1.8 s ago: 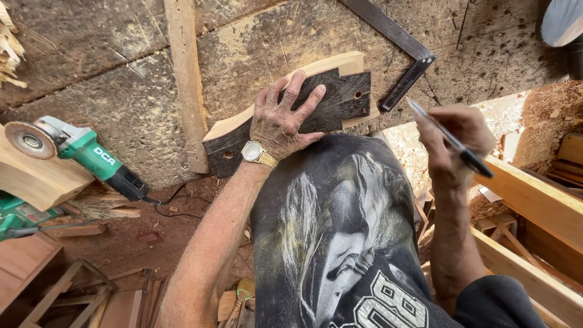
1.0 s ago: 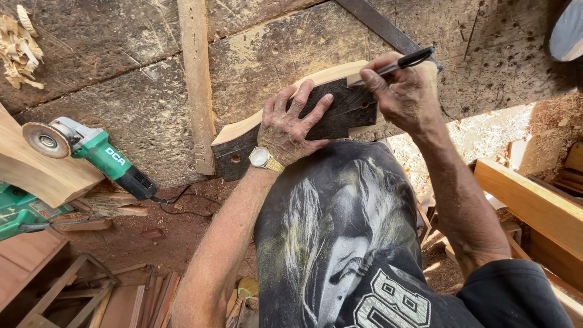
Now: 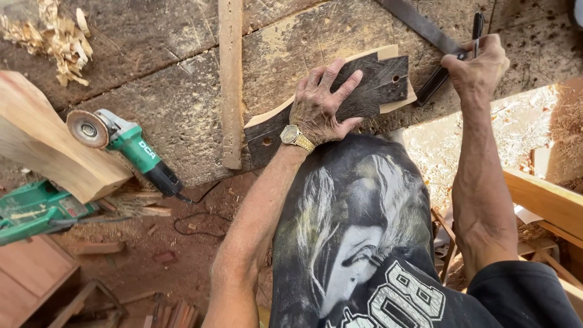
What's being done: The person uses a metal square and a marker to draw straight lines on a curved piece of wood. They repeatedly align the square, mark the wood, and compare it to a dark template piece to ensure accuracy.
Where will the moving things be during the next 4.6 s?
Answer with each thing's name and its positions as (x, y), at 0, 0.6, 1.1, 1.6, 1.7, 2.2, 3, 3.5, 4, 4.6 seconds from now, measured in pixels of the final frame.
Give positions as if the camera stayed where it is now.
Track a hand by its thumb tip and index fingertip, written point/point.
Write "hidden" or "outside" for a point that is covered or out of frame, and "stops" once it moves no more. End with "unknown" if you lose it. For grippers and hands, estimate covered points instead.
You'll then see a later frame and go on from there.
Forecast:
black marker pen: (476, 35) (531, 161) (429, 140) (421, 123) stops
metal try square: (435, 38) outside (445, 135) (440, 120) (440, 118) (441, 112) stops
dark flat template: (332, 106) (240, 106) (235, 90) stops
left hand: (358, 124)/(361, 72) (262, 107)/(230, 72) (403, 54)/(384, 56) (408, 38)/(398, 41) (407, 38)/(397, 42) (408, 37)/(396, 39) (404, 35)/(384, 49) (401, 35)/(379, 49) (409, 39)/(396, 43) (404, 39)/(385, 51)
right hand: (457, 62)/(473, 47) (504, 157)/(494, 154) (418, 139)/(411, 134) (409, 129)/(406, 121) stops

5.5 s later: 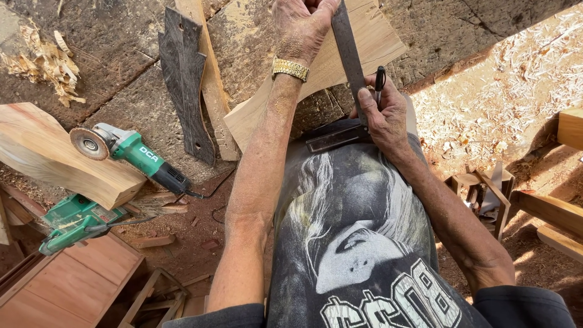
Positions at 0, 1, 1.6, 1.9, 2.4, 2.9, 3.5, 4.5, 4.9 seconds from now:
black marker pen: (380, 85) (469, 58) (374, 39) (374, 32) (445, 117) (480, 108) (527, 95) (330, 68) (311, 68)
metal try square: (353, 69) (351, 74) (349, 71) (349, 70) (356, 67) (365, 67) (506, 25) (278, 44) (251, 33)
curved light wood block: (318, 68) (318, 68) (318, 68) (318, 68) (318, 68) (318, 68) (297, 61) (250, 75) (236, 72)
left hand: outside/(320, 10) (350, 70)/outside (346, 68)/outside (347, 68)/outside (355, 64)/outside (364, 63)/outside (290, 78)/(265, 20) (294, 106)/(241, 50) (285, 78)/(234, 40)
right hand: (362, 92)/(360, 83) (443, 52)/(421, 59) (370, 23)/(360, 11) (369, 18)/(358, 11) (411, 92)/(407, 99) (366, 126)/(367, 120) (476, 90)/(484, 99) (304, 75)/(311, 74) (291, 68)/(300, 65)

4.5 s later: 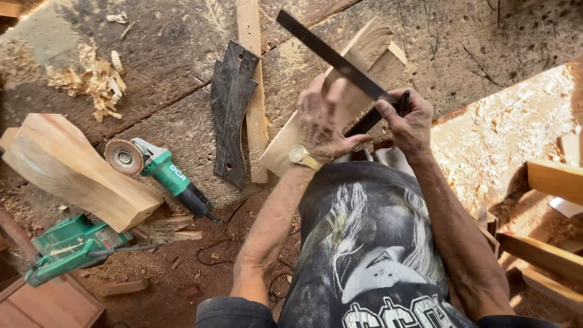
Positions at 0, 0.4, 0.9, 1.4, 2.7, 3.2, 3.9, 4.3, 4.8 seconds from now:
black marker pen: (404, 101) (390, 99) (401, 113) (401, 111) (445, 129) (373, 95) (422, 126) (463, 136) (435, 144)
metal try square: (358, 78) (340, 66) (349, 75) (347, 76) (343, 78) (345, 80) (348, 82) (344, 82) (358, 102)
curved light wood block: (332, 100) (320, 97) (335, 107) (336, 109) (337, 119) (341, 116) (347, 119) (343, 114) (343, 114)
left hand: (369, 130)/(336, 77) (363, 106)/(340, 68) (365, 123)/(349, 80) (363, 125)/(345, 79) (367, 131)/(358, 103) (362, 140)/(361, 103) (364, 136)/(361, 104) (369, 130)/(364, 118) (311, 96)/(312, 85)
right hand: (379, 105)/(383, 105) (369, 98)/(377, 97) (385, 110)/(391, 109) (384, 108)/(391, 107) (453, 109)/(429, 120) (369, 87)/(361, 79) (406, 109)/(400, 113) (463, 110)/(437, 110) (395, 148)/(438, 111)

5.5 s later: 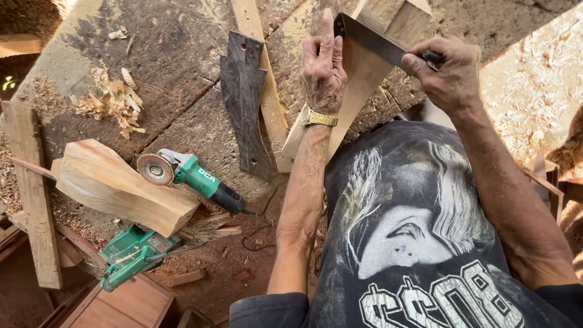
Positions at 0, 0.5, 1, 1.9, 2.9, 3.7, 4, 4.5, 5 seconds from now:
black marker pen: (432, 57) (439, 51) (442, 48) outside outside outside outside (483, 24) (462, 26)
metal try square: (378, 44) (379, 37) (379, 40) outside outside outside (511, 12) (411, 8) (406, 11)
curved light wood block: (355, 80) (355, 80) (355, 80) (346, 48) (338, 34) (375, 57) stops
left hand: (340, 40)/(328, 17) (342, 37)/(329, 10) (341, 36)/(330, 12) (354, 114)/(317, 47) (335, 61)/(310, 28) (504, 43)/outside (450, 121)/(446, 79) (426, 85)/(437, 52) (411, 73)/(411, 3)
right hand: (406, 60)/(412, 58) (410, 56)/(416, 54) (408, 53)/(415, 56) outside outside outside outside (451, 45)/(449, 50) (432, 40)/(426, 48)

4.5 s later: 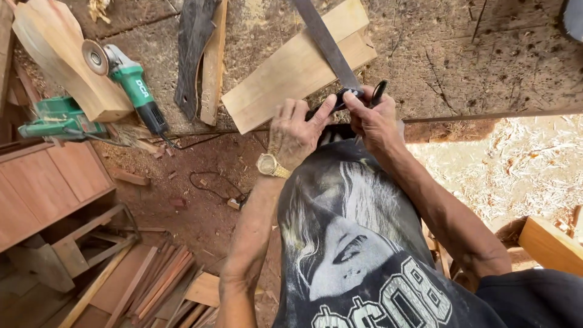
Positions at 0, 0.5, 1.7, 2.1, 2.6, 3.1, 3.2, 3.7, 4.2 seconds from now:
black marker pen: (377, 94) (368, 87) (362, 90) (361, 93) (437, 84) (365, 73) (359, 65) (348, 56) (377, 95)
metal try square: (332, 52) (333, 53) (327, 53) (327, 62) (321, 58) (321, 61) stops
left hand: (327, 119)/(333, 96) (324, 105)/(332, 48) (321, 105)/(333, 69) (321, 110)/(333, 77) (318, 116)/(330, 81) (316, 121)/(327, 83) (316, 121)/(327, 84) (315, 123)/(326, 87) (314, 123)/(325, 89)
right hand: (348, 97)/(350, 101) (340, 86)/(339, 90) (336, 89)/(337, 92) (334, 94)/(336, 96) (451, 57)/(415, 88) (353, 50)/(348, 52) (344, 46)/(341, 45) (333, 43)/(329, 40) (352, 77)/(352, 83)

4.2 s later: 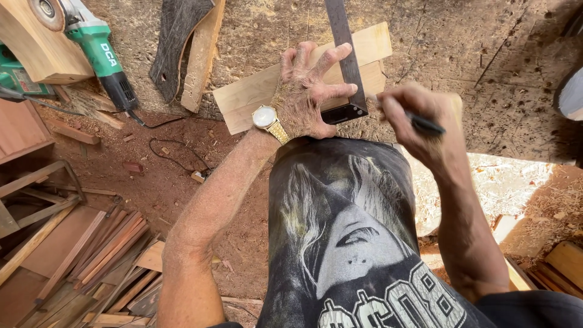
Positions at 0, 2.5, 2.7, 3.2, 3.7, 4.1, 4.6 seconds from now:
black marker pen: (412, 118) (389, 142) (391, 141) (389, 126) (393, 143) stops
metal try square: (349, 66) (361, 116) (362, 115) (357, 80) (356, 86) stops
right hand: (389, 93)/(384, 97) (366, 131)/(362, 131) (367, 127)/(364, 128) (371, 110)/(368, 119) (374, 128)/(374, 136) stops

